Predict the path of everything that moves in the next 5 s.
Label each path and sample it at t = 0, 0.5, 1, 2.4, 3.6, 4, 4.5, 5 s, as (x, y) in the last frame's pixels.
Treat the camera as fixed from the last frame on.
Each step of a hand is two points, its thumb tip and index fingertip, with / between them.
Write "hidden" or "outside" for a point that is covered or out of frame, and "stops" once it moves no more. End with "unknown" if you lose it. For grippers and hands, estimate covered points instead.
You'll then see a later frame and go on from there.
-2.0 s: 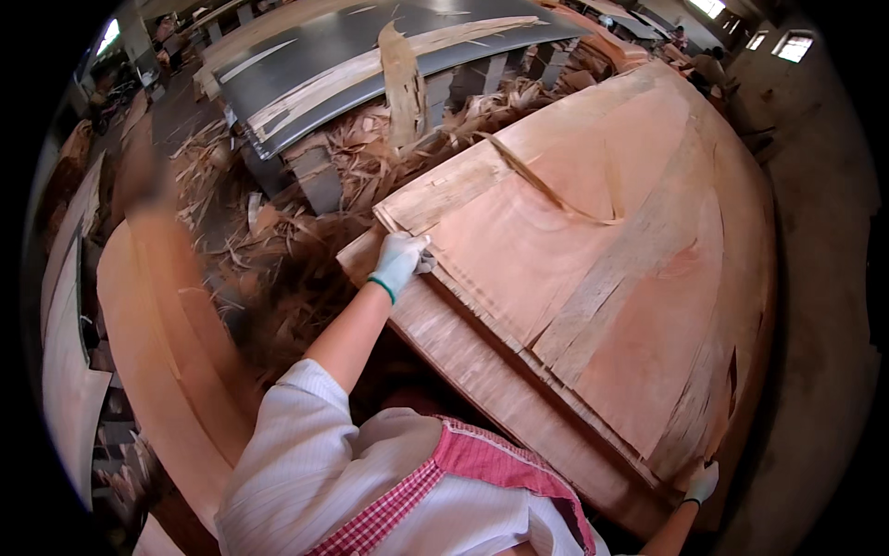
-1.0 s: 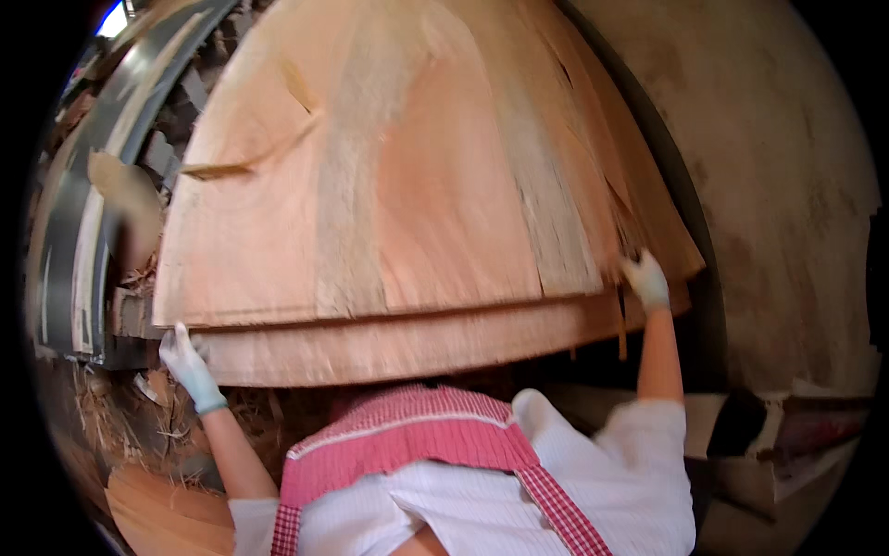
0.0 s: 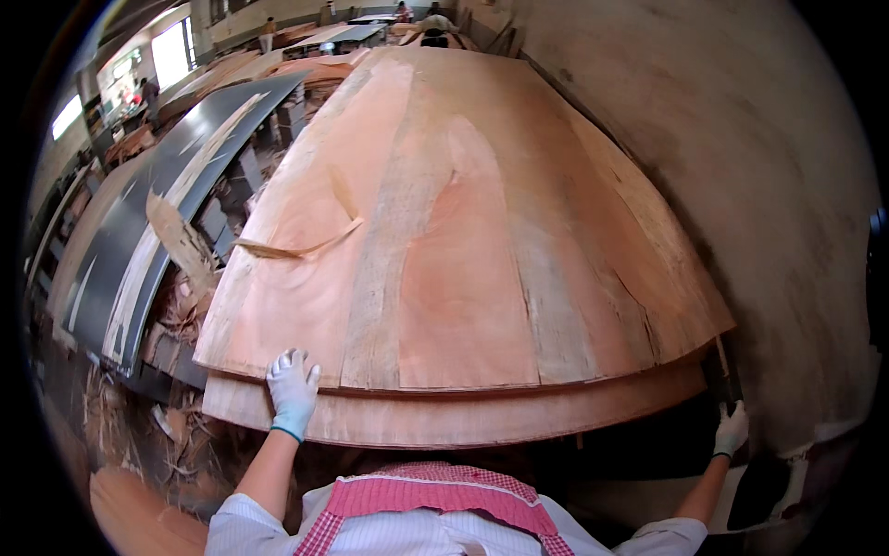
long thin bamboo stick: (722, 359) (556, 175) (446, 188) (84, 343) (64, 299) (50, 319) (43, 325) (47, 331)
small dark utility knife: hidden (621, 357) (515, 372) (130, 339) hidden (114, 297) (55, 339) (48, 324)
bent narrow veneer strip: (306, 253) (304, 252) (158, 359) hidden hidden hidden hidden hidden
long pale veneer offcuts: (167, 215) (167, 215) (167, 215) (167, 215) (135, 394) hidden hidden hidden
short pointed veneer offcut: (82, 292) (82, 292) (82, 292) (82, 292) (82, 292) (82, 292) (55, 329) (68, 299)
left hand: (316, 371)/(304, 357) (312, 253)/(309, 243) (122, 365)/(125, 369) (109, 460)/(111, 466) (67, 385)/(69, 390) (56, 388)/(59, 391) unknown
right hand: (726, 407)/(736, 407) (605, 353)/(602, 362) (495, 369)/(497, 386) (124, 351)/(133, 351) (160, 389)/(167, 392) (114, 297)/(117, 298) (54, 345)/(56, 346) (47, 324)/(49, 327)

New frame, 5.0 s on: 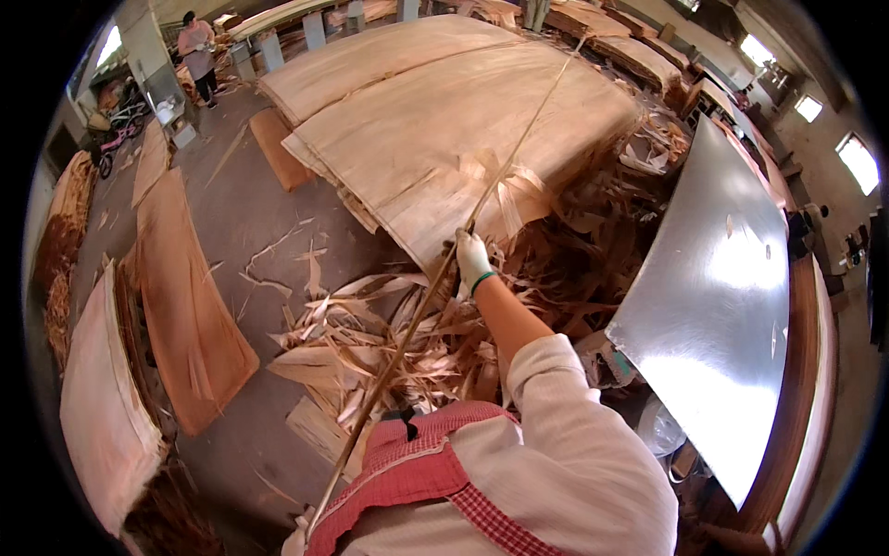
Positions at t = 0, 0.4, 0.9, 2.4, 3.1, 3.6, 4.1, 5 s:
long thin bamboo stick: (458, 247) (376, 285) (385, 235) (399, 129) (448, 176) (440, 174) (449, 184) (453, 163)
small dark utility knife: (469, 229) (404, 227) (337, 228) (373, 216) (420, 253) (453, 278) (463, 269) (461, 265)
large tan veneer sheet with a hole: (458, 132) (458, 132) (458, 132) (458, 132) (437, 177) (424, 169) (421, 170) (425, 162)
left hand: (314, 530)/(311, 525) (214, 457)/(210, 456) (171, 312)/(171, 312) (350, 158)/(351, 162) (381, 208)/(379, 211) (374, 208)/(372, 211) (384, 223)/(383, 227) (388, 201)/(387, 206)
right hand: (466, 228)/(459, 233) (338, 311)/(333, 319) (326, 224)/(323, 232) (368, 211)/(365, 215) (441, 297)/(444, 304) (449, 276)/(454, 278) (460, 264)/(464, 271) (455, 261)/(463, 264)

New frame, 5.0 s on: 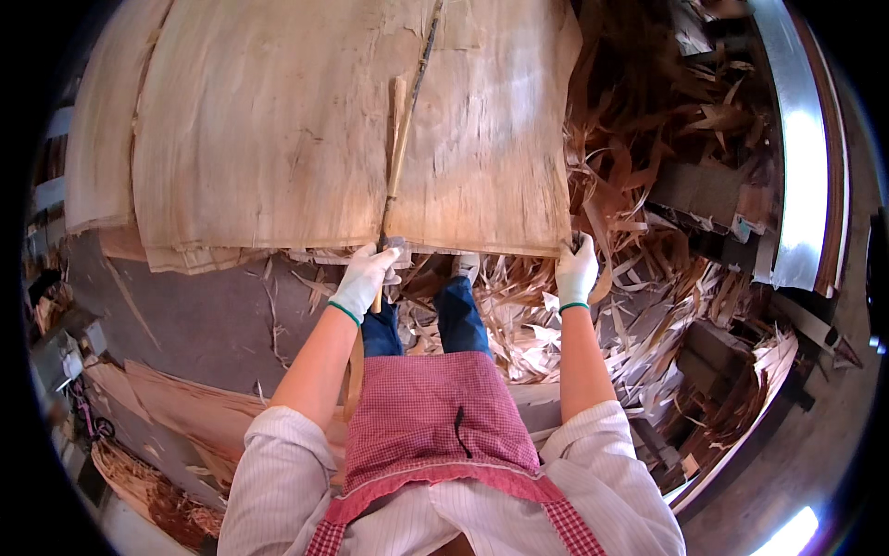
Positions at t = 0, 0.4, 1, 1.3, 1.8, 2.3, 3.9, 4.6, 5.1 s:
long thin bamboo stick: (420, 76) (428, 76) (414, 20) (380, 264) (366, 262) (351, 259) hidden hidden hidden
small dark utility knife: (575, 242) (577, 221) (511, 229) (325, 210) (305, 229) (394, 223) (468, 332) (726, 442) (820, 363)
large tan veneer sheet with a hole: (361, 111) (352, 114) (319, 27) (296, 2) (232, 36) (209, 78) (155, 94) (746, 300) (857, 203)
left hand: (398, 249)/(400, 251) (405, 250)/(409, 246) (375, 261)/(371, 263) (390, 269)/(388, 273) (391, 280)/(394, 275) (364, 261)/(358, 266) (221, 318)/(235, 297) (312, 452)/(301, 426) (718, 315)/(707, 297)
right hand: (565, 243)/(574, 236) (572, 227)/(581, 221) (497, 232)/(500, 221) (330, 220)/(336, 214) (302, 241)/(324, 210) (379, 228)/(392, 228) (434, 324)/(432, 332) (715, 439)/(712, 442) (815, 357)/(813, 356)

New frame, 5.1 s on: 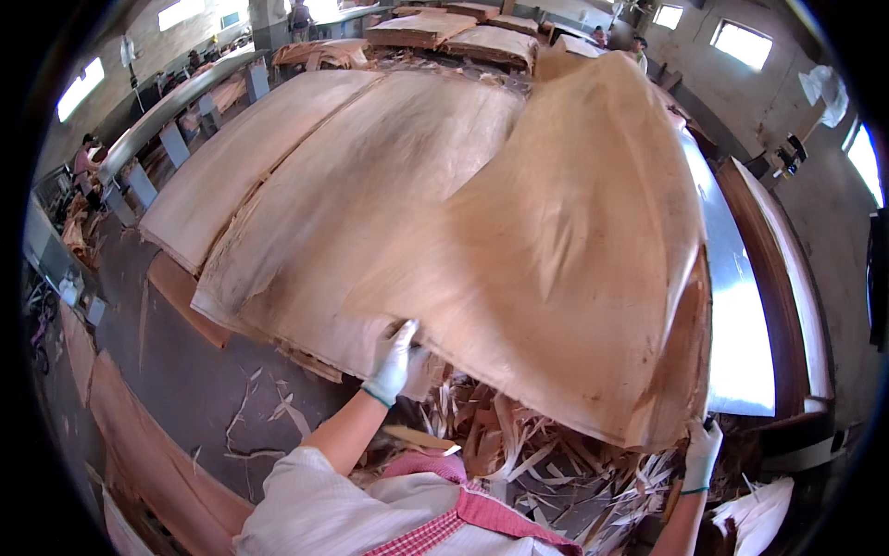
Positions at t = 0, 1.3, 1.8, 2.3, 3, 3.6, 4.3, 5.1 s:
long thin bamboo stick: hidden hidden hidden hidden (737, 424) (749, 412) (779, 349) (668, 263)
small dark utility knife: (707, 423) (748, 392) (747, 397) (741, 409) (730, 454) (750, 416) (766, 444) (724, 427)
large tan veneer sheet with a hole: (569, 250) (685, 277) (704, 281) (723, 286) (738, 291) (730, 285) (788, 361) (788, 361)
left hand: (414, 323)/(415, 322) (645, 387)/(644, 386) (651, 403)/(651, 405) (645, 387)/(641, 389) (680, 394)/(674, 379) (678, 394)/(673, 379) (678, 392)/(673, 376) (661, 378)/(653, 374)
right hand: (694, 421)/(691, 421) (744, 393)/(743, 394) (745, 397)/(747, 398) (741, 411)/(744, 410) (729, 454)/(732, 453) (748, 417)/(751, 419) (764, 444)/(766, 443) (721, 426)/(718, 426)

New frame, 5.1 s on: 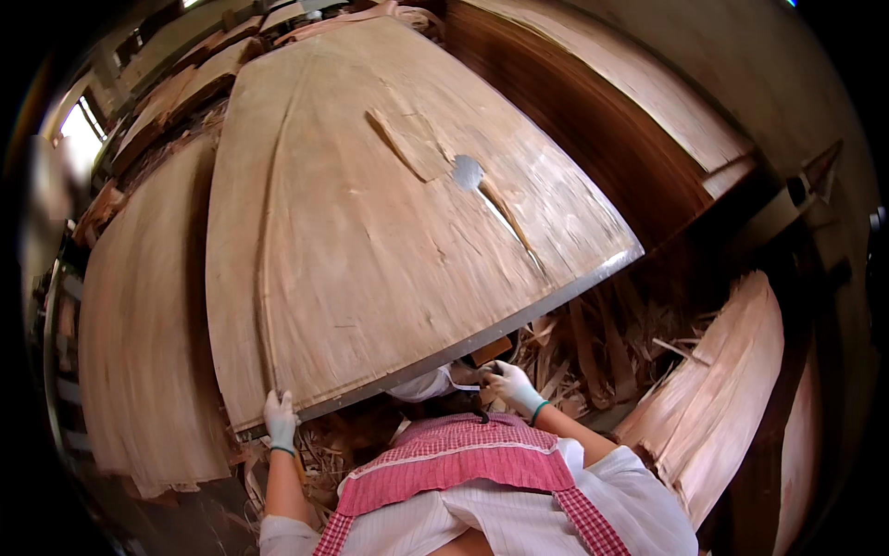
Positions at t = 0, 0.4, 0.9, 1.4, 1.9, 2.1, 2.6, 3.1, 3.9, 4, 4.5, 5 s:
long thin bamboo stick: (268, 229) (279, 206) (279, 206) (279, 206) (279, 206) (279, 206) (279, 206) (279, 206) hidden hidden hidden hidden
small dark utility knife: (492, 368) (530, 383) (604, 412) (738, 326) (734, 428) (698, 475) (711, 462) (715, 471) (803, 377) (810, 407) (786, 499) (721, 541)
small torn veneer fragment: (403, 145) (403, 145) (401, 148) (584, 129) (621, 292) (634, 320) hidden hidden hidden hidden hidden hidden
wide salmon veneer sheet: (715, 389) (715, 389) (715, 389) (715, 389) (715, 389) (715, 389) (715, 389) (746, 373) (759, 360) (766, 379) (764, 433) (736, 445)
long narrow salmon veneer sheet: hidden hidden hidden hidden hidden hidden hidden hidden hidden hidden (709, 433) (691, 452)
left hand: (283, 395)/(278, 392) (372, 287)/(356, 270) (417, 182)/(401, 180) (587, 157)/(591, 137) (594, 370)/(587, 368) (636, 374)/(631, 372) (723, 395)/(708, 398) (725, 387)/(725, 390) (731, 286)/(727, 291) (724, 293)/(720, 299) (708, 432)/(702, 436) (701, 439)/(697, 438)
right hand: (477, 372)/(475, 373) (530, 384)/(526, 386) (596, 409)/(596, 414) (717, 307)/(708, 293) (738, 425)/(732, 425) (689, 470)/(698, 477) (710, 458)/(707, 461) (711, 463)/(713, 461) (798, 380)/(800, 375) (802, 406)/(803, 403) (777, 500)/(775, 501) (713, 539)/(711, 543)

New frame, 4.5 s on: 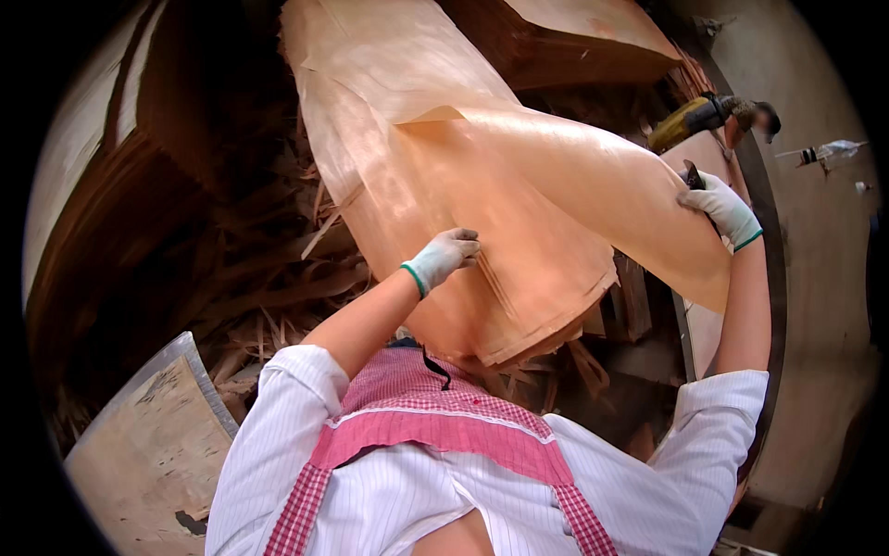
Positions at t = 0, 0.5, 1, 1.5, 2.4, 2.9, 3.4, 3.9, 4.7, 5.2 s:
small dark utility knife: (692, 177) (652, 243) (625, 239) (547, 258) (484, 156) (545, 91) (568, 85) (477, 231) (442, 169) (150, 167)
wide salmon veneer sheet: (542, 153) (518, 173) (490, 159) (473, 145) (484, 116) (531, 100) (575, 98) (492, 123) (323, 76) hidden
long narrow salmon veneer sheet: (479, 229) (494, 257) (476, 235) (447, 214) (430, 164) (466, 173) (477, 176) (344, 193) (57, 187) (64, 425)
left hand: (477, 241)/(479, 238) (481, 233)/(476, 237) (462, 227)/(457, 226) (463, 239)/(462, 238) (506, 203)/(501, 193) (484, 216)/(482, 221) (463, 222)/(463, 230) (267, 239)/(268, 240) unknown
right hand: (680, 196)/(675, 186) (642, 259)/(645, 254) (622, 249)/(627, 235) (550, 267)/(555, 248) (483, 165)/(485, 160) (552, 103)/(549, 102) (582, 97)/(581, 93) (488, 232)/(490, 230) (417, 174)/(429, 178) (123, 159)/(128, 162)

